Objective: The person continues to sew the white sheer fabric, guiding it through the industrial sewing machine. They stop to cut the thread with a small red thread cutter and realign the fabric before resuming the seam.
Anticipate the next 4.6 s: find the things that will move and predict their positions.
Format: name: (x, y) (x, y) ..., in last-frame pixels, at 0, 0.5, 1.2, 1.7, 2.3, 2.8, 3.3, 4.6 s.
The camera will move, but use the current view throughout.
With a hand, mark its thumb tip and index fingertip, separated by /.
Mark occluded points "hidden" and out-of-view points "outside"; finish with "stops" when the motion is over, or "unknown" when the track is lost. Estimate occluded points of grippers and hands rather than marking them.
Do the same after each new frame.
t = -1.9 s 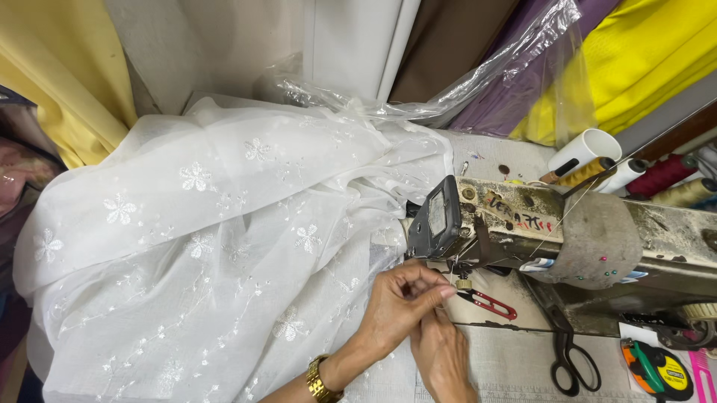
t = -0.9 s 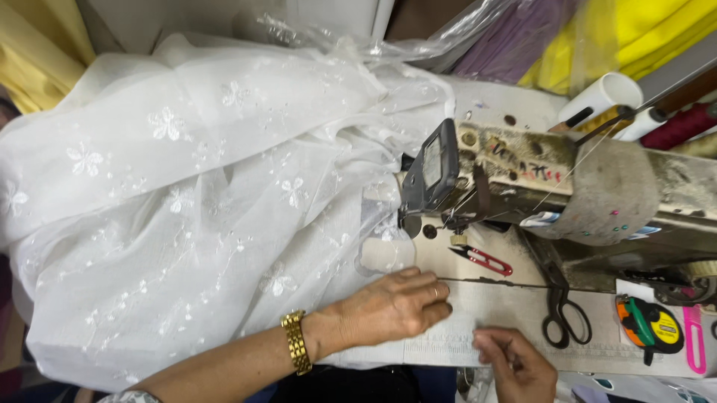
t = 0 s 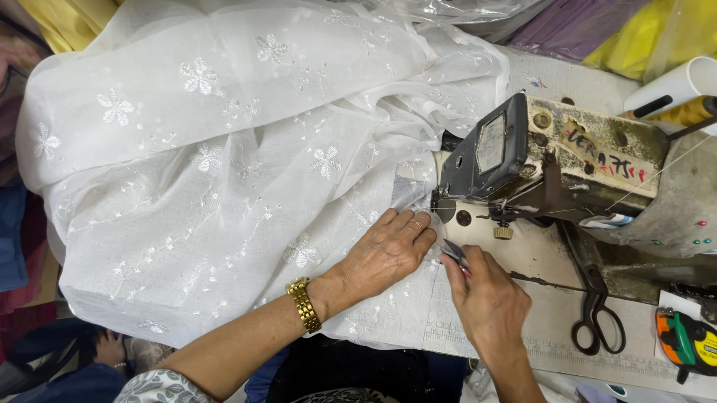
small red thread cutter: (456, 256) (485, 256) (520, 255) stops
left hand: (417, 235)/(430, 230) (393, 196)/(406, 206) (429, 210)/(429, 208) (428, 206)/(425, 207) (428, 204)/(426, 207) (429, 205)/(426, 207) (425, 208)/(428, 203) (422, 220)/(431, 191)
right hand: (443, 261)/(465, 258) (495, 242)/(520, 229) (439, 208)/(443, 212) (444, 214)/(449, 204) (437, 216)/(445, 201) (436, 203)/(445, 232) (473, 218)/(482, 203) (431, 243)/(436, 225)

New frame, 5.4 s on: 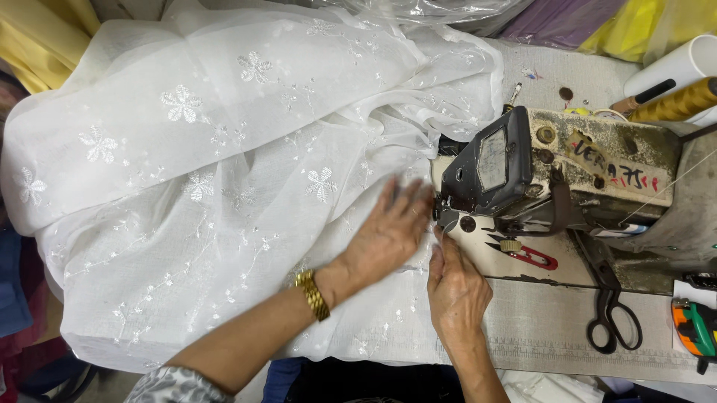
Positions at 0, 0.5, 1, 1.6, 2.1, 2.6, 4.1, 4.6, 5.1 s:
left hand: (399, 231)/(432, 212) (449, 225)/(458, 226) (455, 348)/(454, 323) (439, 261)/(456, 251) (437, 225)/(434, 220) (479, 369)/(517, 362) (426, 214)/(425, 214) stops
right hand: (437, 247)/(439, 228) (500, 255)/(495, 244) (482, 343)/(473, 346) (487, 290)/(478, 284) (493, 258)/(487, 252) (484, 292)/(479, 297) unknown

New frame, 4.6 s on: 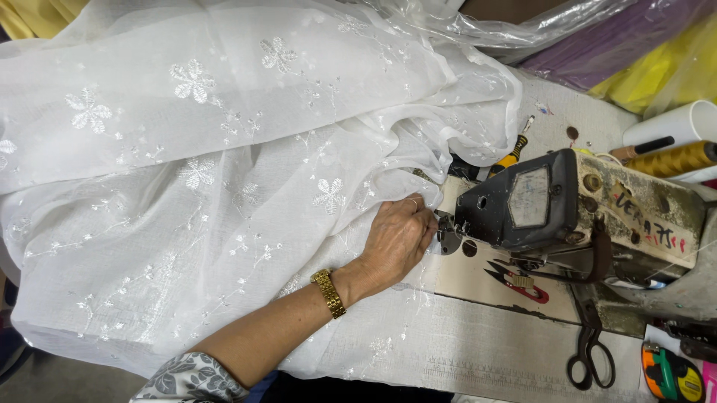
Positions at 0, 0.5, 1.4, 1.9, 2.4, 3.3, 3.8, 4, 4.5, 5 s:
left hand: (432, 231)/(428, 232) (435, 232)/(433, 231) (436, 231)/(434, 233) (435, 232)/(435, 233) (437, 233)/(436, 233) (432, 254)/(428, 253) (432, 254)/(428, 247) (421, 246)/(430, 242) (435, 268)/(437, 254) (433, 266)/(441, 251)

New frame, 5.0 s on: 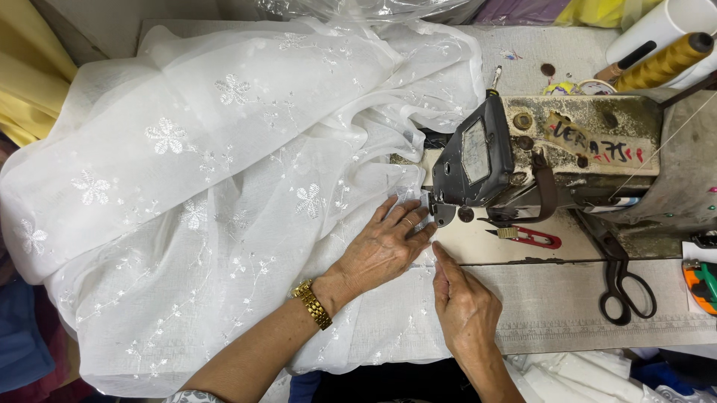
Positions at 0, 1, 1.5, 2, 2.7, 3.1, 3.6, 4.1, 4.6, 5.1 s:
left hand: (430, 241)/(434, 225) (421, 223)/(438, 218) (422, 233)/(432, 233) (436, 280)/(437, 253) (434, 260)/(434, 236) (432, 245)/(432, 224) (417, 225)/(437, 226) (421, 236)/(434, 237) (423, 244)/(426, 245) (430, 277)/(426, 254)
right hand: (442, 265)/(437, 245) (436, 287)/(450, 261) (442, 291)/(445, 267) (444, 310)/(443, 283) (448, 291)/(441, 266) (447, 277)/(440, 251) (438, 304)/(448, 276) (435, 297)/(440, 274) (436, 288)/(438, 265) (432, 291)/(434, 266)

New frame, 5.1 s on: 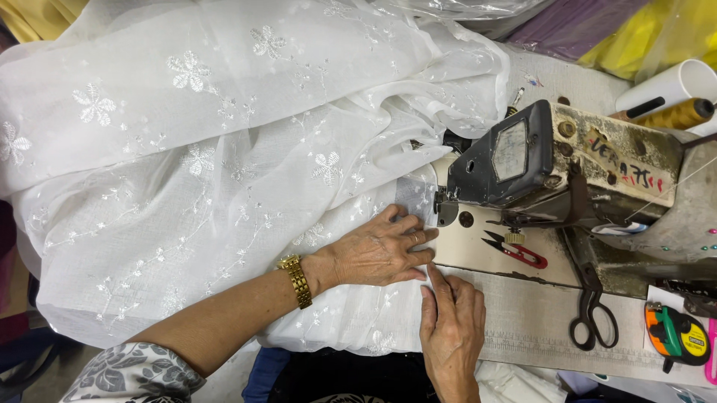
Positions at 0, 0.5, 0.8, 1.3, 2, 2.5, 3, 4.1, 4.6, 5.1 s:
white sheer embroidered fabric: (235, 170) (233, 167) (231, 172) (230, 174) (229, 186) (232, 182) (235, 182) (231, 177) (232, 185) (232, 189)
left hand: (427, 276)/(425, 253) (425, 246)/(428, 229) (427, 242)/(436, 224) (416, 220)/(435, 226) (420, 221)/(431, 230) (415, 228)/(429, 240) (417, 295)/(439, 262) (417, 239)/(443, 224) (428, 234)/(423, 246) (439, 292)/(450, 262)
right hand: (425, 290)/(431, 266) (425, 268)/(432, 243) (427, 261)/(433, 237) (375, 372)/(372, 347) (440, 281)/(461, 257) (449, 296)/(445, 274) (428, 318)/(436, 286) (431, 269)/(437, 243) (448, 352)/(461, 319) (452, 355)/(456, 321)

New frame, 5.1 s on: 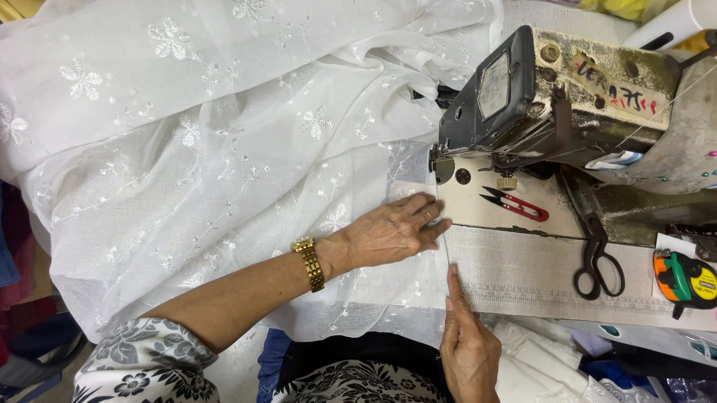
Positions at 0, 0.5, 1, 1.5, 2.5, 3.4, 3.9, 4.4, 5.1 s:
white sheer embroidered fabric: (224, 154) (231, 148) (237, 147) (233, 143) (220, 133) (228, 133) (229, 137) (230, 136) (227, 147)
left hand: (437, 247)/(447, 217) (427, 276)/(452, 233) (421, 255)/(450, 223) (422, 230)/(443, 201) (305, 250)/(279, 187) (416, 190)/(433, 183) (418, 215)/(435, 212) (422, 250)/(435, 226) (418, 206)/(429, 185)
right hand: (451, 307)/(454, 273) (439, 308)/(448, 274) (446, 292)/(442, 263) (444, 270)/(440, 241) (433, 231)/(430, 198) (422, 287)/(443, 253) (430, 294)/(439, 262) (435, 296)/(433, 262) (435, 251)/(433, 221)

